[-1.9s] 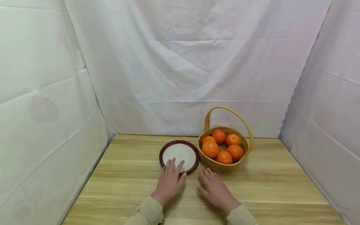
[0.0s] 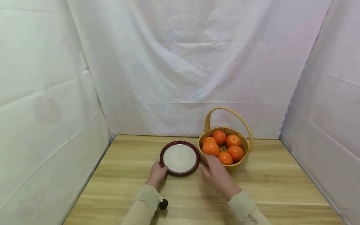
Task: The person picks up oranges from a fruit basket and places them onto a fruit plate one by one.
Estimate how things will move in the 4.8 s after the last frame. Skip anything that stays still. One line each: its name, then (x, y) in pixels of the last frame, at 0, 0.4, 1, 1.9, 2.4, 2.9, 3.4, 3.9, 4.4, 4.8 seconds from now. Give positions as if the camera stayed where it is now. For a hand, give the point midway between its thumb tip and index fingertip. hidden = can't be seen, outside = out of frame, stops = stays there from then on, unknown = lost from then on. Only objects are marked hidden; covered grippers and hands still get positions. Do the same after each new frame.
orange: (211, 149) (211, 149) (211, 149) (210, 150) (210, 149) (210, 149) (210, 149) (209, 148) (204, 147) (198, 150)
right hand: (201, 162) (209, 153) (216, 148) (215, 146) (211, 147) (209, 148) (211, 146) (212, 144) (206, 143) (199, 147)

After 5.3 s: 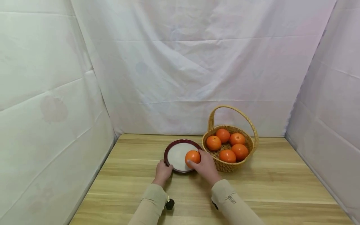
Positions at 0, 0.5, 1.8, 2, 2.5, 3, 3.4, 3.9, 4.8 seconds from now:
right hand: (193, 156) (189, 160) (190, 159) (193, 156) (204, 151) (216, 151) (223, 152) (226, 152) (226, 156)

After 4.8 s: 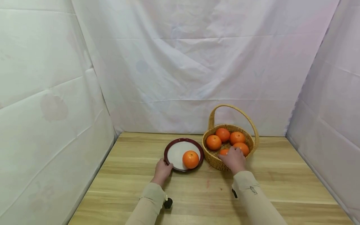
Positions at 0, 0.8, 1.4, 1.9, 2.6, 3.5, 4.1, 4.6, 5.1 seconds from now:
orange: (190, 159) (190, 159) (190, 159) (190, 159) (190, 159) (190, 159) (190, 160) (184, 160) (180, 159)
orange: (227, 156) (227, 155) (226, 153) (222, 150) (216, 148) (203, 151) (203, 154) (199, 157) (196, 160)
right hand: (226, 155) (225, 156) (227, 150) (223, 146) (217, 144) (203, 147) (202, 152) (198, 155) (194, 158)

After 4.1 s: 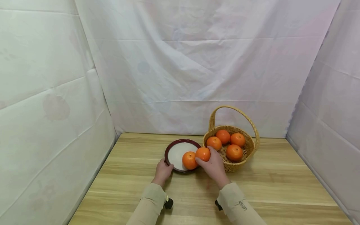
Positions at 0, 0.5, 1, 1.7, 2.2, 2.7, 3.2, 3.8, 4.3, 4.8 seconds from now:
orange: (190, 161) (184, 161) (180, 160) (176, 156) (174, 155) (172, 154) (171, 152) (172, 146) stops
orange: (203, 155) (199, 158) (196, 161) (192, 160) (190, 161) (187, 161) (185, 162) stops
right hand: (202, 153) (199, 156) (195, 159) (191, 159) (188, 160) (186, 161) (182, 162) (185, 161) (192, 156) (206, 152)

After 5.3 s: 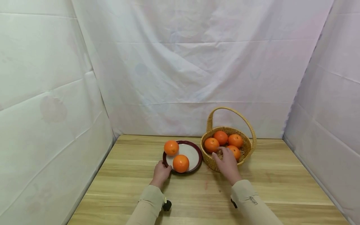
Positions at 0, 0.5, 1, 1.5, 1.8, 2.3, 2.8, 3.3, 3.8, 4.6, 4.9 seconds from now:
orange: (233, 154) (233, 154) (232, 153) (232, 153) (232, 152) (230, 153) (229, 153) (229, 151) (229, 150) (222, 149) (216, 150)
right hand: (215, 152) (224, 151) (227, 149) (229, 148) (229, 149) (229, 152) (229, 153) (229, 149) (229, 148) (221, 148) (215, 148)

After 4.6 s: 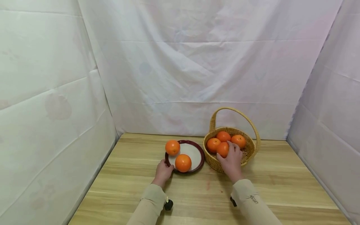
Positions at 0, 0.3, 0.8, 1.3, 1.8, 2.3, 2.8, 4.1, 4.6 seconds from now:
orange: (173, 148) (173, 148) (173, 148) (173, 148) (173, 148) (173, 148) (175, 143) (183, 141) (181, 142)
orange: (183, 163) (183, 163) (183, 163) (183, 163) (180, 163) (178, 160) (175, 157) (172, 151) (172, 151)
orange: (224, 150) (219, 150) (210, 151) (201, 158) (197, 163) (194, 164) (190, 163) (181, 162) (181, 162)
right hand: (223, 149) (218, 149) (209, 150) (199, 158) (194, 163) (190, 164) (187, 163) (181, 162) (182, 161)

